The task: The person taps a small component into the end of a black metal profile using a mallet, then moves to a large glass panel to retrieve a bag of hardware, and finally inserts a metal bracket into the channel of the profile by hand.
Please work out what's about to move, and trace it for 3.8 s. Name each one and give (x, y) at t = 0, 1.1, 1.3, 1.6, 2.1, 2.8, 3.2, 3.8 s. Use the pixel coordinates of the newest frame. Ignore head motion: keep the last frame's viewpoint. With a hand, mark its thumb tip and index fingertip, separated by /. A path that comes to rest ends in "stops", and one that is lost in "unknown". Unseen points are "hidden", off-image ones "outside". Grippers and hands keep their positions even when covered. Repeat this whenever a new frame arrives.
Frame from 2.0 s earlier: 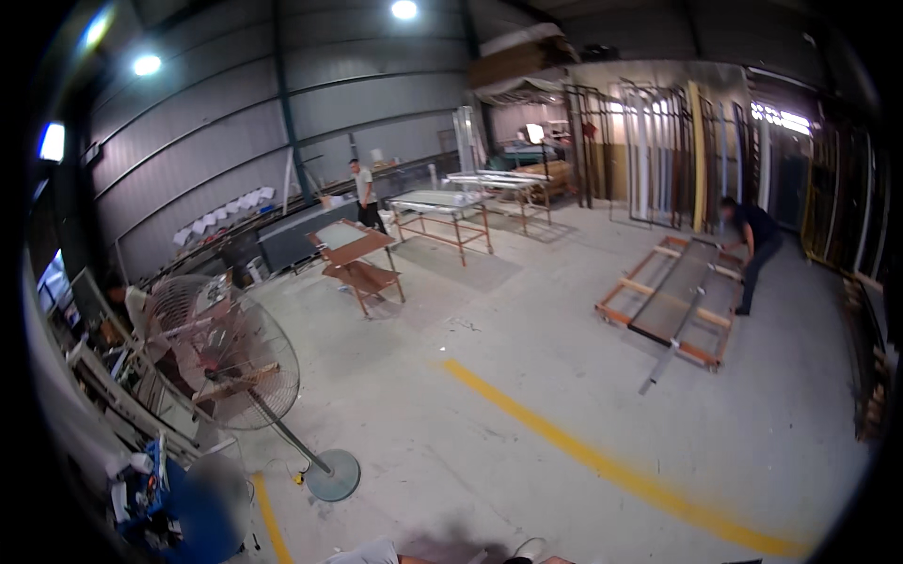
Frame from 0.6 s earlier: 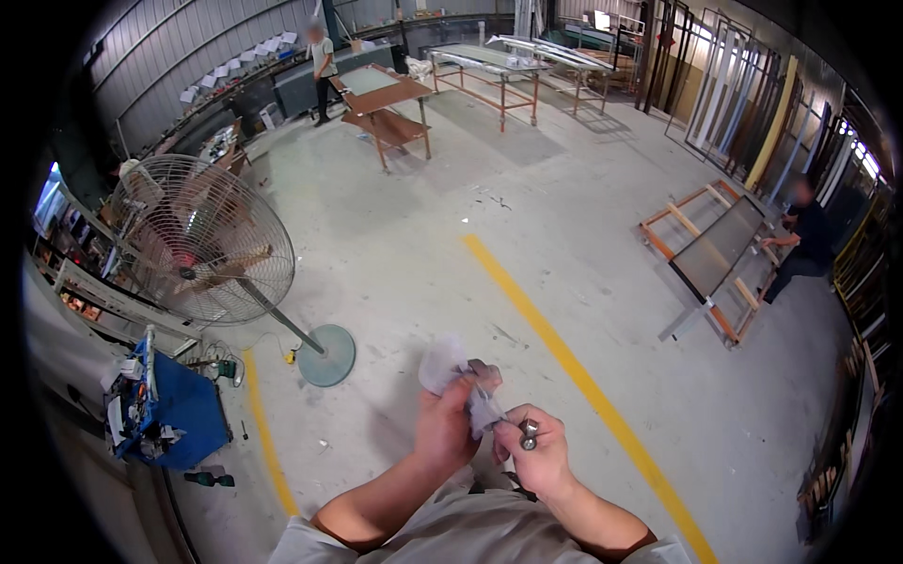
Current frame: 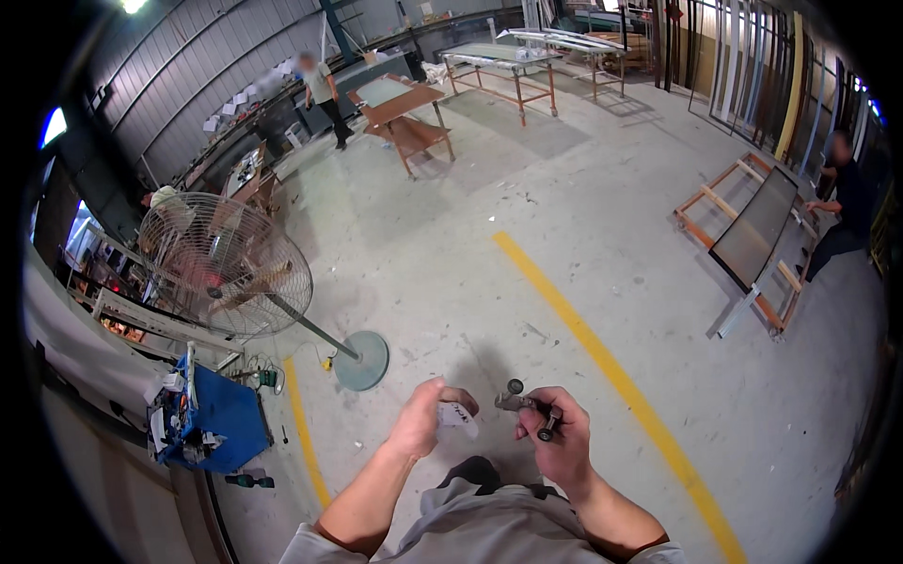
small clear plastic bag with black logo: (456, 416) (507, 516) outside outside outside outside stops
metal roller bracket: (547, 423) (543, 559) outside outside outside outside stops
metal roller bracket: (514, 398) (549, 503) (561, 554) outside hidden hidden hidden hidden
left hand: (453, 394)/(474, 396) (540, 494)/(555, 498) (553, 553)/(562, 554) outside outside outside stops
right hand: (521, 412)/(525, 406) (543, 562)/(552, 555) outside outside outside outside outside outside

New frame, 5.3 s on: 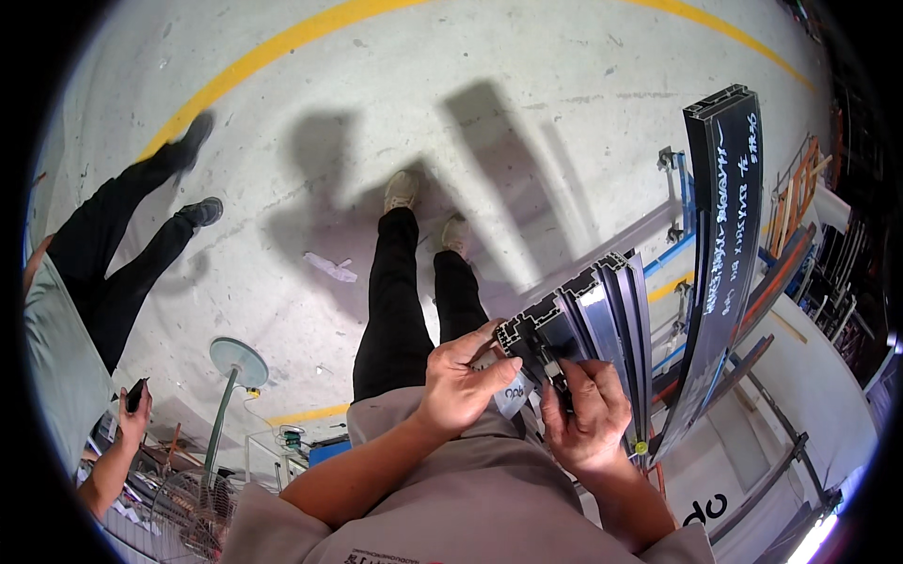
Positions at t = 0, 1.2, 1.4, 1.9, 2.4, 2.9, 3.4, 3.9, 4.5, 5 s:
small clear plastic bag with black logo: (512, 395) (509, 393) (511, 397) (519, 397) (514, 400) (511, 406) (531, 420) (516, 396) stops
metal roller bracket: (555, 375) (549, 364) (548, 365) (545, 359) (541, 350) (540, 346) (548, 357) (543, 350) (549, 358) (542, 350)
left hand: (517, 364)/(520, 329) (514, 363)/(518, 335) (518, 361)/(521, 334) (529, 355)/(534, 335) (518, 364)/(524, 336) (510, 380)/(508, 370) (530, 375)/(526, 380) (518, 365)/(522, 330) stops
right hand: (548, 387)/(562, 361) (546, 385)/(563, 357) (545, 385)/(561, 357) (547, 383)/(561, 357) (545, 368)/(554, 342) (539, 366)/(552, 342) (545, 378)/(564, 339) (541, 365)/(556, 344) (542, 375)/(561, 352) (537, 368)/(555, 346)

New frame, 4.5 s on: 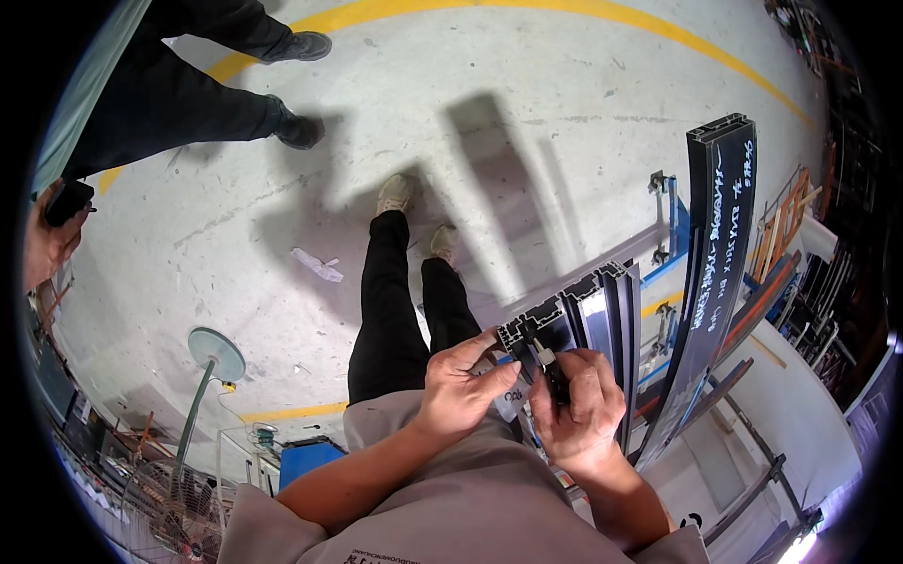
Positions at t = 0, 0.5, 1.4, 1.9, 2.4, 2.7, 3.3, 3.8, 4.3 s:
small clear plastic bag with black logo: (511, 400) (509, 400) (500, 394) (500, 391) (499, 416) (506, 429) (469, 424) (465, 425) (459, 419)
metal roller bracket: (546, 361) (540, 353) (555, 395) (540, 360) (543, 383) (559, 364) (586, 330) (583, 329) (579, 333)
metal roller bracket: hidden hidden hidden hidden (510, 352) (502, 362) (465, 362) (462, 365) (457, 362)
left hand: (515, 367)/(520, 335) (513, 369)/(516, 332) (504, 361)/(501, 321) (507, 362)/(506, 322) (508, 382)/(509, 351) (508, 387)/(523, 364) (460, 385)/(488, 370) (458, 384)/(484, 374) (451, 382)/(475, 370)
right hand: (538, 378)/(559, 355) (534, 371)/(553, 349) (549, 407)/(564, 394) (533, 372)/(552, 357) (524, 378)/(544, 357) (531, 406)/(545, 383) (579, 350)/(598, 326) (585, 347)/(596, 327) (586, 350)/(597, 328)

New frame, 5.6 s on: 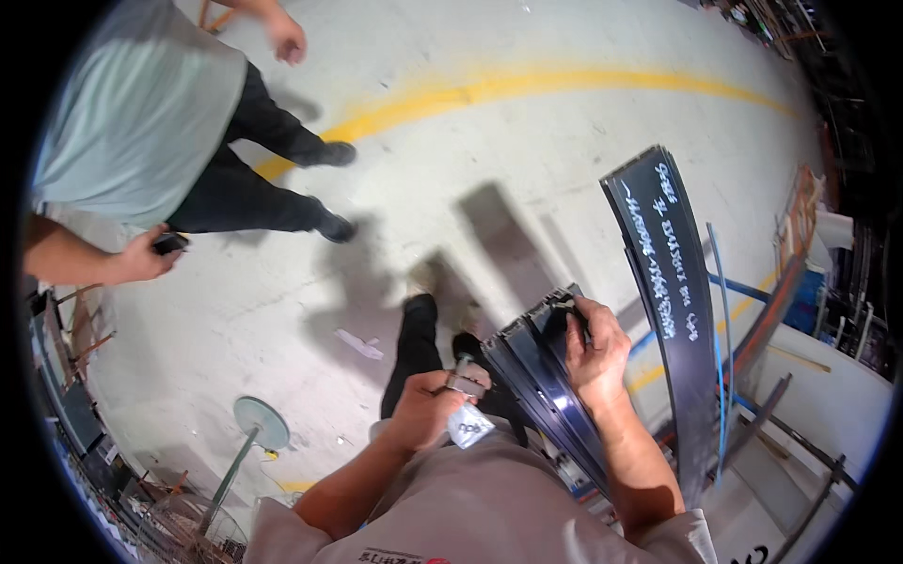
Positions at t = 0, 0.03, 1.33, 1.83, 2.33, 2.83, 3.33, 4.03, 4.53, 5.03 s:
small clear plastic bag with black logo: (468, 426) (467, 427) (463, 484) (459, 474) (495, 454) (539, 452) (561, 286) (536, 256) (546, 307) (549, 145)
metal roller bracket: (573, 313) (570, 314) (559, 337) (549, 352) (523, 415) (595, 406) (580, 388) (553, 353) hidden hidden
metal roller bracket: (464, 381) (465, 380) (452, 452) (449, 433) (481, 402) (569, 391) hidden hidden hidden hidden
left hand: (461, 398)/(476, 394) (461, 398)/(473, 396) (455, 469)/(467, 458) (450, 455)/(466, 441) (491, 435)/(491, 418) (520, 439)/(524, 424) (570, 237)/(570, 269) (526, 168)/(516, 188) (550, 257)/(534, 251) (563, 137)/(555, 109)
right hand: (577, 322)/(580, 304) (575, 319)/(578, 301) (562, 341)/(569, 328) (553, 356)/(554, 345) (512, 432)/(516, 408) (619, 391)/(605, 377) (605, 281)/(600, 273) (584, 302)/(554, 327) (554, 360)/(530, 354) (542, 167)/(538, 178)

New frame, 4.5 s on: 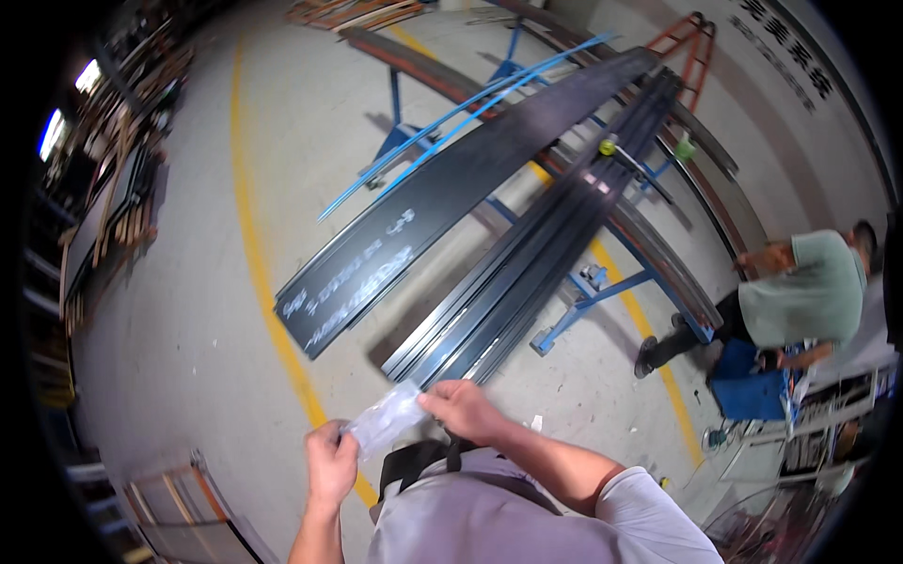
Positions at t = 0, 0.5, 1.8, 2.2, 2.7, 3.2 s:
small clear plastic bag with black logo: (384, 419) (298, 436) (136, 193) (146, 133) (159, 89) (168, 70)
metal roller bracket: hidden hidden (141, 185) (145, 128) (163, 86) (170, 67)
left hand: (351, 433)/(353, 435) (290, 434)/(279, 443) (134, 203)/(131, 211) (144, 137)/(141, 143) (160, 90)/(158, 94) (169, 70)/(168, 72)
right hand: (420, 401)/(426, 408) (311, 436)/(318, 429) (140, 185)/(141, 183) (146, 130)/(144, 123) (163, 88)/(160, 86) (170, 68)/(170, 66)

